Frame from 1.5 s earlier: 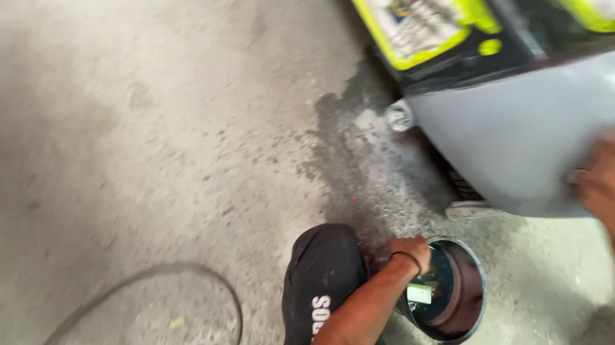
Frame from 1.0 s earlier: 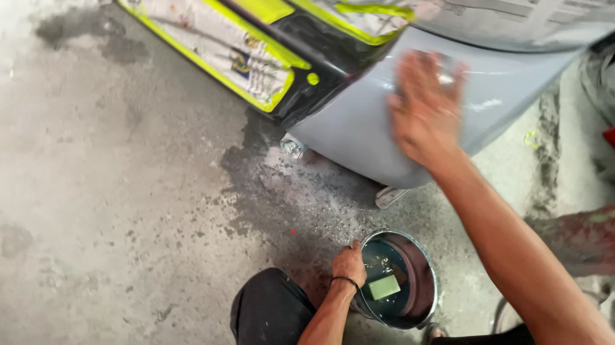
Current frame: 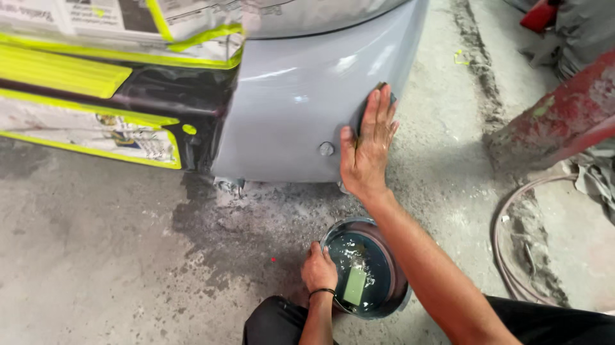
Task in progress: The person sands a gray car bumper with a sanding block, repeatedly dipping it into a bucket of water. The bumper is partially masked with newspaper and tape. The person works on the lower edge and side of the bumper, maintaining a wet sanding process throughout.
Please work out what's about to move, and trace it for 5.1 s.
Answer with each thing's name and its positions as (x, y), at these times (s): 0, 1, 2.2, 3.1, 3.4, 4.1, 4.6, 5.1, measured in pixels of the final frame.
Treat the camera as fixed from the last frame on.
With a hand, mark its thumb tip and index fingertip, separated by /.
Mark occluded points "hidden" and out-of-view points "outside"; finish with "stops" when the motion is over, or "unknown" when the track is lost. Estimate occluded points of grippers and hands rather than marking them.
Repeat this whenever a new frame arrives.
dark sanding block: (375, 107) (397, 11) (391, 85) (387, 127) (356, 171) (333, 191) (327, 195) (344, 191)
dark round water bucket: (364, 268) (349, 272) (344, 284) (351, 285) (302, 295) (276, 298) (264, 291) (271, 296)
left hand: (327, 248)/(319, 245) (309, 258)/(300, 259) (303, 272)/(292, 272) (313, 286)/(305, 261) (265, 282)/(270, 261) (261, 255)/(253, 244) (261, 252)/(254, 241) (257, 254)/(247, 246)
right hand: (351, 110)/(382, 74) (380, 45)/(390, 4) (366, 116)/(382, 90) (375, 137)/(399, 117) (361, 162)/(388, 147) (334, 174)/(361, 175) (331, 187)/(339, 192) (353, 190)/(347, 176)

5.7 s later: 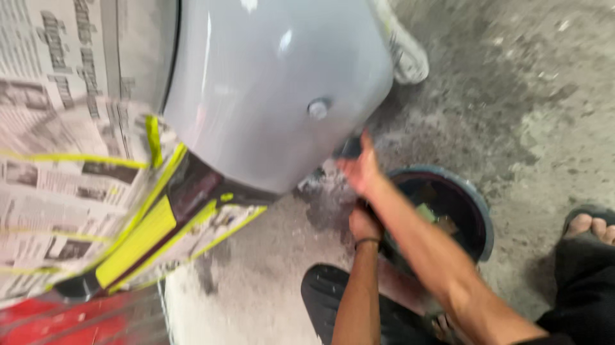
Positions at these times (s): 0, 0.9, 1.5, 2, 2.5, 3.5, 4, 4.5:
dark sanding block: (350, 148) (363, 132) (333, 160) (329, 165) (369, 125) outside (236, 59) (199, 87)
dark round water bucket: (432, 220) (434, 226) (432, 223) (432, 224) (432, 224) (447, 216) (446, 209) (437, 210)
left hand: (379, 200)/(370, 199) (375, 205)/(368, 204) (376, 201)/(367, 199) (378, 201)/(366, 199) (378, 198)/(366, 196) (393, 191)/(384, 191) (393, 187)/(385, 187) (388, 188)/(375, 182)
right hand: (372, 113)/(342, 117) (364, 115)/(330, 116) (351, 128)/(324, 135) (352, 133)/(328, 136) (361, 117)/(378, 99) (293, 44)/outside (249, 76)/(213, 32) (236, 127)/(208, 91)

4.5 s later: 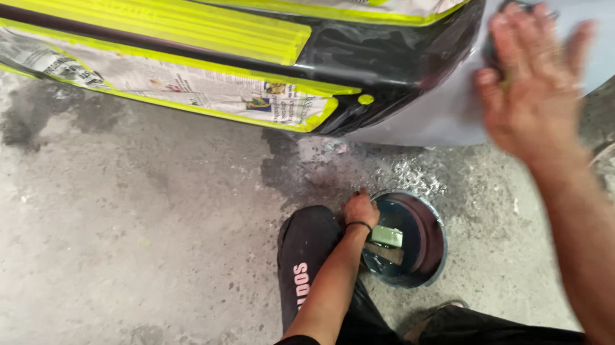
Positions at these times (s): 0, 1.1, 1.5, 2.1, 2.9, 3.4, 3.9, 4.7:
dark sanding block: (519, 29) (417, 235) (484, 139) (548, 49) (496, 110) (475, 120) (477, 104) (515, 22)
dark round water bucket: (402, 240) (397, 241) (397, 241) (385, 243) (393, 243) (407, 242) (407, 243) (395, 240)
left hand: (376, 201)/(364, 188) (419, 235)/(403, 220) (499, 155)/(487, 124) (529, 106)/(567, 48) (481, 135)/(512, 107) (464, 142)/(483, 118) (460, 136)/(483, 109) (505, 77)/(511, 29)
right hand: (485, 81)/(503, 34) (414, 243)/(416, 247) (469, 220)/(458, 197) (388, 214)/(380, 200) (408, 209)/(399, 194) (422, 205)/(414, 191) (424, 203)/(416, 187) (411, 204)/(405, 187)

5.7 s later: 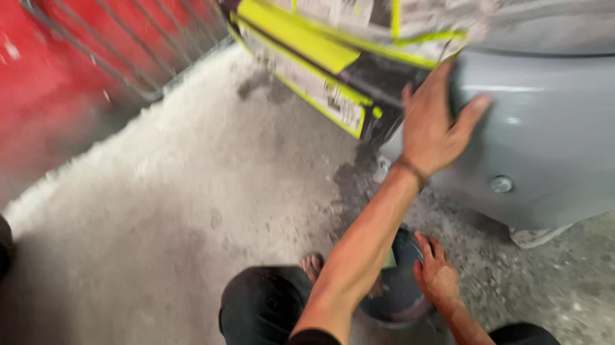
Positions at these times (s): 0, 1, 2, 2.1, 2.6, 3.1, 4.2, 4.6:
dark sanding block: (452, 84) (460, 119) (398, 150) (393, 162) (387, 156) (406, 162) (421, 147) (403, 152)
dark round water bucket: (395, 278) (396, 279) (399, 278) (399, 278) (396, 279) (401, 281) (371, 251) (371, 251)
left hand: (481, 113)/(445, 77) (468, 145)/(456, 120) (403, 154)/(391, 136) (403, 164)/(396, 153) (395, 154)/(386, 150) (405, 161)/(390, 154) (426, 159)/(407, 138) (412, 154)/(400, 133)
right hand: (417, 261)/(420, 231) (436, 273)/(433, 243) (427, 268)/(432, 240) (426, 271)/(434, 242) (429, 266)/(438, 240) (434, 279)/(438, 248) outside/(459, 324) outside

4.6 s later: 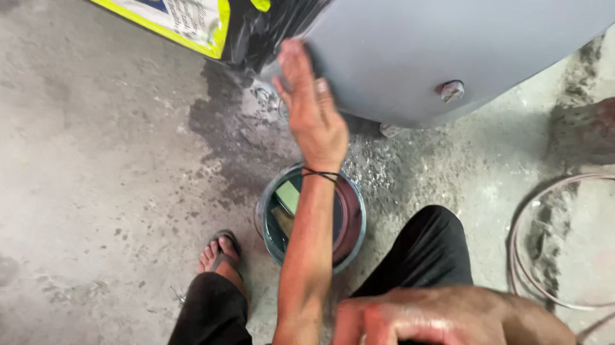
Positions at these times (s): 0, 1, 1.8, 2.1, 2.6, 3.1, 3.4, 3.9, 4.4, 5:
dark sanding block: (306, 62) outside outside outside outside (325, 161) (293, 192) (308, 202) (333, 229) (414, 17)
dark round water bucket: (312, 219) (307, 212) (307, 215) (302, 210) (304, 210) (319, 219) (319, 219) (319, 219) (323, 226) (317, 225)
left hand: (318, 63)/(296, 29) outside (485, 8)/outside (442, 26)/outside (472, 41)/outside (327, 159)/(327, 131) (302, 197)/(295, 186) (308, 183)/(320, 197) (321, 192)/(332, 165) (303, 183)/(312, 160)
right hand: outside (318, 190)/(314, 164) (319, 192)/(317, 170) (315, 193)/(312, 168) (315, 189)/(312, 169) (336, 177)/(332, 157) (306, 175)/(288, 180) (324, 190)/(320, 190) (348, 233)/(347, 224) (367, 43)/outside

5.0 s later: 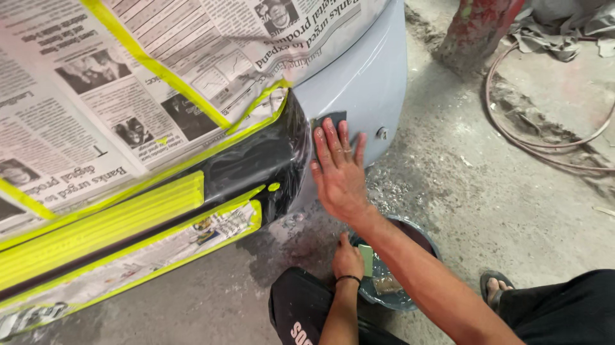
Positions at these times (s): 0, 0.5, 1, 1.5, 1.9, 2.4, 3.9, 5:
dark sanding block: (331, 129) (350, 119) (390, 112) (375, 126) (385, 99) (399, 106) (390, 135) (373, 140)
dark round water bucket: (394, 263) (396, 264) (396, 265) (394, 268) (394, 271) (393, 269) (372, 283) (370, 292)
left hand: (357, 247)/(346, 229) (358, 247)/(350, 241) (358, 249)/(349, 239) (357, 256)/(351, 248) (357, 257)/(347, 250) (356, 249)/(345, 241) (332, 254)/(325, 251) (330, 266)/(319, 260)
right hand: (321, 156)/(327, 122) (325, 136)/(351, 102) (360, 126)/(388, 111) (347, 143)/(381, 127) (360, 115)/(385, 94) (393, 110)/(402, 77) (388, 144)/(388, 130) (378, 157)/(369, 147)

